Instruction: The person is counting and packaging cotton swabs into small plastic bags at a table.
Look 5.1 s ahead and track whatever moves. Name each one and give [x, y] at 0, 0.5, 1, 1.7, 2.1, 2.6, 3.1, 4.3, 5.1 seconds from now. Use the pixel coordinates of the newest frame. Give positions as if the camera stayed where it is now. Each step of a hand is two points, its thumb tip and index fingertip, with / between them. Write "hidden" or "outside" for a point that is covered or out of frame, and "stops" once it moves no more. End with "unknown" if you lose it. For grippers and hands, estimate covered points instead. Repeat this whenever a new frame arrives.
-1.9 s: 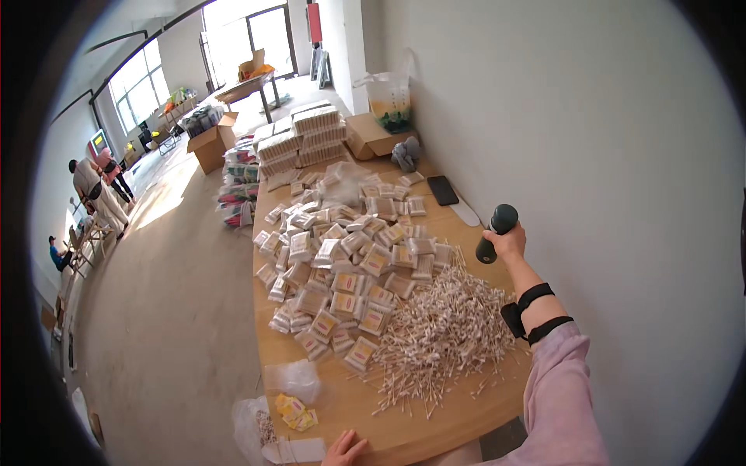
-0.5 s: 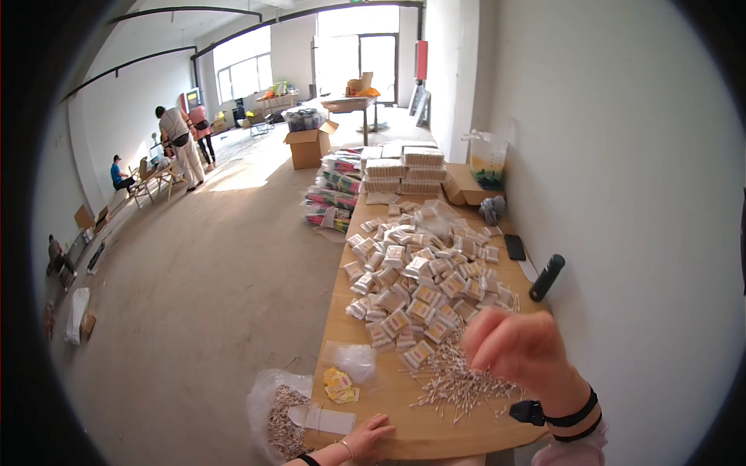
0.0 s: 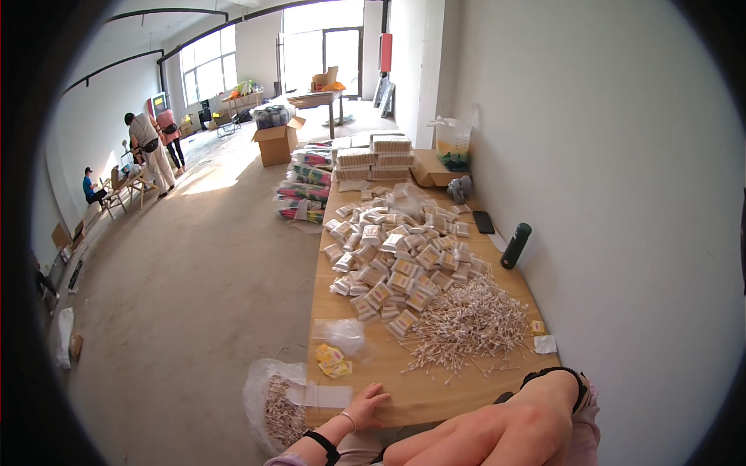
left hand: [382, 424]/[389, 396] [383, 423]/[390, 394] [383, 424]/[391, 395] [384, 423]/[391, 394] [386, 421]/[395, 394] [385, 421]/[394, 393] [394, 402]/[392, 385] [402, 411]/[406, 397] [387, 410]/[392, 391]
right hand: outside outside outside [450, 272]/[437, 271] [402, 336]/[398, 346] outside outside outside outside

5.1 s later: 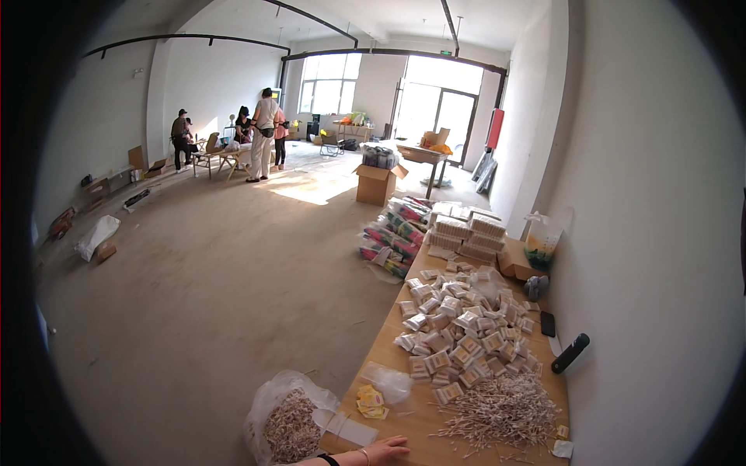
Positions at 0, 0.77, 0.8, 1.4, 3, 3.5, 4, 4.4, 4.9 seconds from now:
left hand: [395, 461]/[408, 447] outside/[408, 449] outside/[408, 449] stops

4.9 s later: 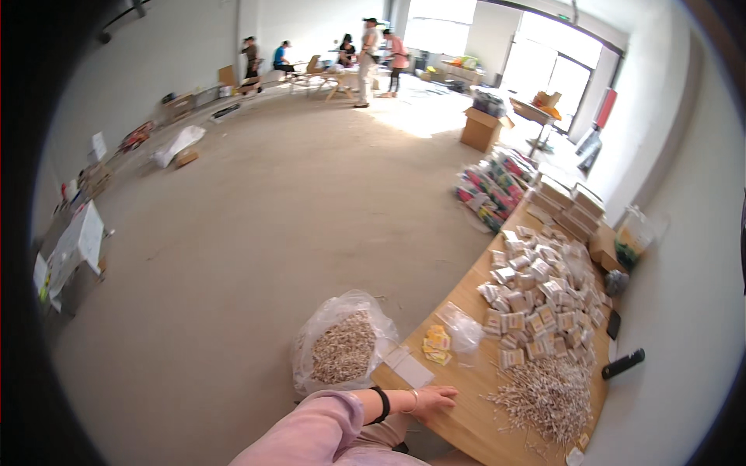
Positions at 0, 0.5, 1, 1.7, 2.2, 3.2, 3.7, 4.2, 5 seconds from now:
left hand: [422, 423]/[451, 406] [416, 420]/[445, 403] [417, 419]/[444, 402] [418, 421]/[446, 405] [416, 419]/[445, 402] [415, 418]/[441, 401] [412, 416]/[438, 399] [411, 412]/[431, 395] [418, 419]/[446, 401]

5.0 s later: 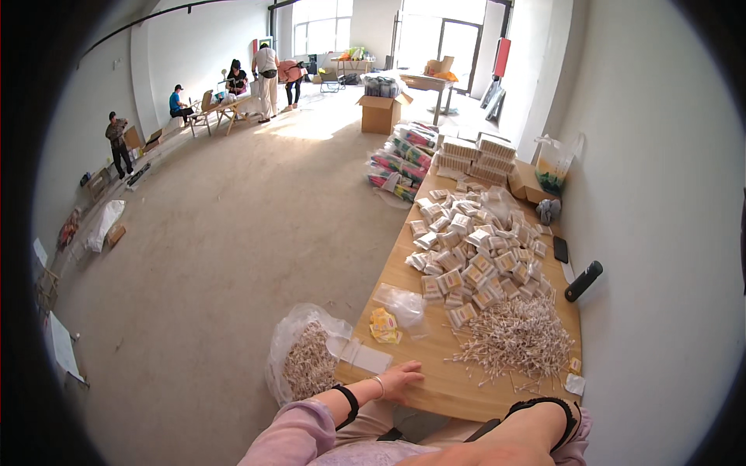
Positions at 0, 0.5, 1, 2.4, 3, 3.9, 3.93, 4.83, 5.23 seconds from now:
left hand: [403, 402]/[423, 376] [403, 401]/[424, 377] [404, 402]/[425, 377] [410, 405]/[431, 381] [401, 403]/[421, 378] [397, 315]/[397, 291] [397, 315]/[397, 291] [395, 309]/[381, 285] [408, 312]/[404, 286]

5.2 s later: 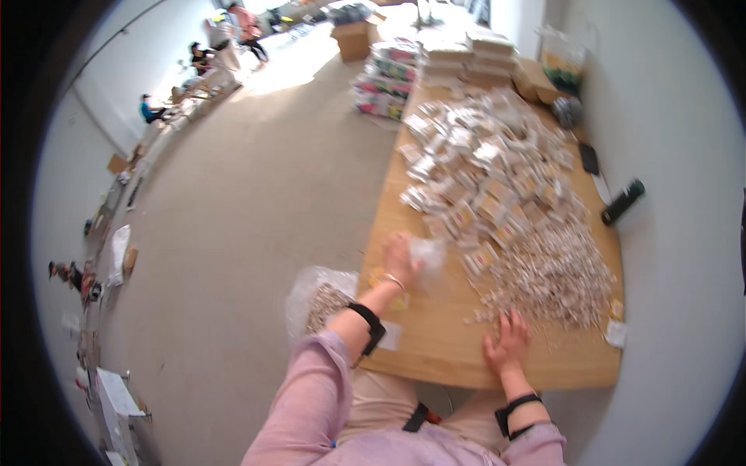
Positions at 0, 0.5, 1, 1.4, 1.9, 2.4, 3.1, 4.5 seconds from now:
cotton swab packet with yellow label: [481, 259] [481, 259] [481, 259] [481, 259] [491, 256] [502, 219] [514, 225] [514, 225]
left hand: [421, 262]/[410, 233] [447, 299]/[453, 292] [465, 261]/[466, 256] [423, 261]/[429, 242] [480, 272]/[475, 252] [494, 230]/[488, 222] [503, 244]/[506, 238] [457, 351]/[465, 329]

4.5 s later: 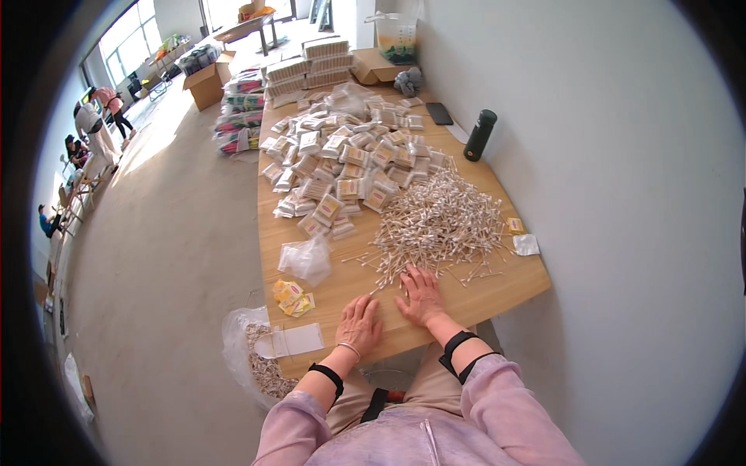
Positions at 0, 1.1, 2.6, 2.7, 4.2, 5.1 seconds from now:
small bunch of loose cotton swabs: [394, 266] [381, 277] [377, 282] [377, 282] [383, 289] [373, 284]
left hand: [379, 323]/[375, 301] [381, 322]/[375, 294] [367, 306]/[363, 294] [366, 307]/[363, 294] [384, 318]/[364, 289] [355, 278]/[359, 266]
right hand: [398, 298]/[403, 274] [422, 264]/[434, 245] [391, 295]/[389, 277] [396, 294]/[393, 275] [421, 285]/[422, 282] [417, 289]/[419, 286]

